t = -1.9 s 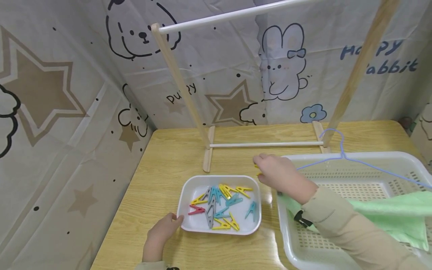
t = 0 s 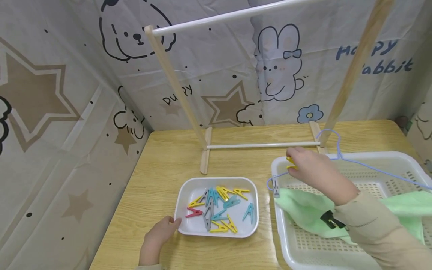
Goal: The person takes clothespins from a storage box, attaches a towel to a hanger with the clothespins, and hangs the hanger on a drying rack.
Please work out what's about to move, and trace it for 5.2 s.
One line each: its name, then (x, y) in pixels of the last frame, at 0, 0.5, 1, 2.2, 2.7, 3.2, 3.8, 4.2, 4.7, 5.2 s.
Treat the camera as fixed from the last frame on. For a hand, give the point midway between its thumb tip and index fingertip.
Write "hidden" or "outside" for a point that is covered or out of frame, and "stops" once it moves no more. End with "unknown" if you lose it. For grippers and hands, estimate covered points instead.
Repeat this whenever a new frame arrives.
yellow clothespin: (291, 162) (301, 159) (310, 158) (329, 161) (331, 161) (336, 161) (346, 161) (347, 161) (347, 163) (354, 164)
left hand: (174, 218) (174, 218) (174, 219) (176, 197) (183, 190) (193, 185) (196, 181) (201, 178) (202, 176) (204, 174)
right hand: (282, 164) (291, 160) (299, 158) (316, 162) (318, 161) (323, 161) (329, 160) (331, 160) (332, 162) (339, 163)

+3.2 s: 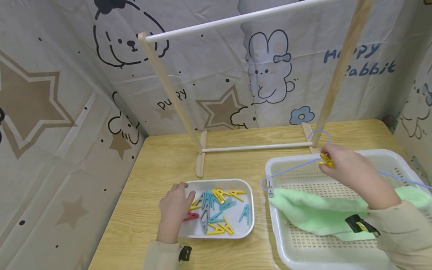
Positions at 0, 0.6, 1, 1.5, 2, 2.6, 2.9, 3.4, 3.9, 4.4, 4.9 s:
yellow clothespin: (326, 160) (335, 159) (336, 160) (336, 161) (343, 162) (348, 164) (352, 165) (357, 166) (359, 168) (364, 169) (365, 170)
left hand: (188, 188) (192, 184) (196, 180) (197, 178) (199, 176) (201, 176) (202, 174) (204, 174) (208, 173) (212, 172) (216, 172)
right hand: (313, 159) (319, 159) (321, 159) (323, 160) (329, 161) (334, 164) (337, 165) (342, 166) (344, 168) (349, 168) (350, 169)

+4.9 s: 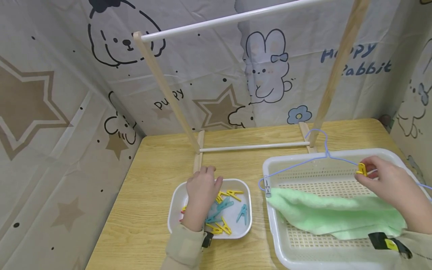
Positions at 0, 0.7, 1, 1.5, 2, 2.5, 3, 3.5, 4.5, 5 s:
yellow clothespin: (362, 170) (365, 171) (366, 171) (367, 171) (367, 172) (367, 173) (368, 173) (369, 174) stops
left hand: (214, 172) (222, 171) (226, 171) (230, 171) (234, 170) (237, 170) (240, 169) (246, 169) (258, 171) (263, 171)
right hand: (347, 169) (350, 170) (351, 170) (352, 171) (352, 171) (352, 171) (353, 173) (354, 174) stops

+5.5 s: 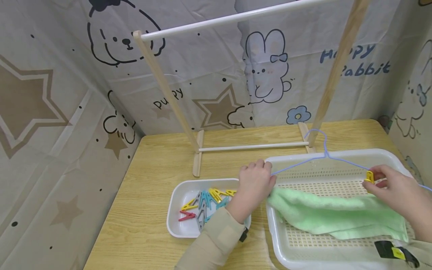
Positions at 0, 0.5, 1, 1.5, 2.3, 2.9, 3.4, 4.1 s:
yellow clothespin: (369, 177) (373, 178) (375, 178) (375, 178) (374, 180) (375, 181) (378, 183) (381, 182)
left hand: (265, 172) (268, 172) (273, 173) (278, 175) (283, 175) (285, 173) (289, 172) (284, 171)

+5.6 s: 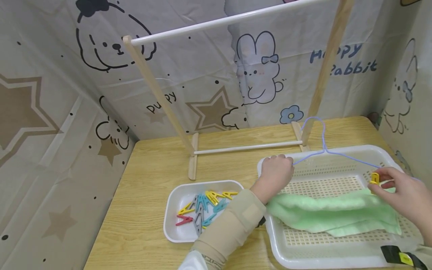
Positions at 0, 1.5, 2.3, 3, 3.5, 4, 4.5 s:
yellow clothespin: (375, 178) (377, 179) (377, 178) (378, 175) (379, 174) (385, 172) (393, 169)
blue wire hanger: (325, 151) (339, 146) (347, 142) (358, 139) (357, 133) (354, 129) (347, 127)
light green towel: (334, 211) (334, 208) (333, 202) (333, 195) (328, 187) (324, 185) (319, 185)
gray clothespin: hidden hidden (259, 172) (259, 168) (253, 164) (246, 161) (237, 161)
left hand: (283, 166) (290, 161) (293, 157) (297, 153) (293, 149) (287, 146) (280, 144)
right hand: (361, 177) (362, 178) (363, 177) (364, 175) (364, 173) (372, 171) (379, 166)

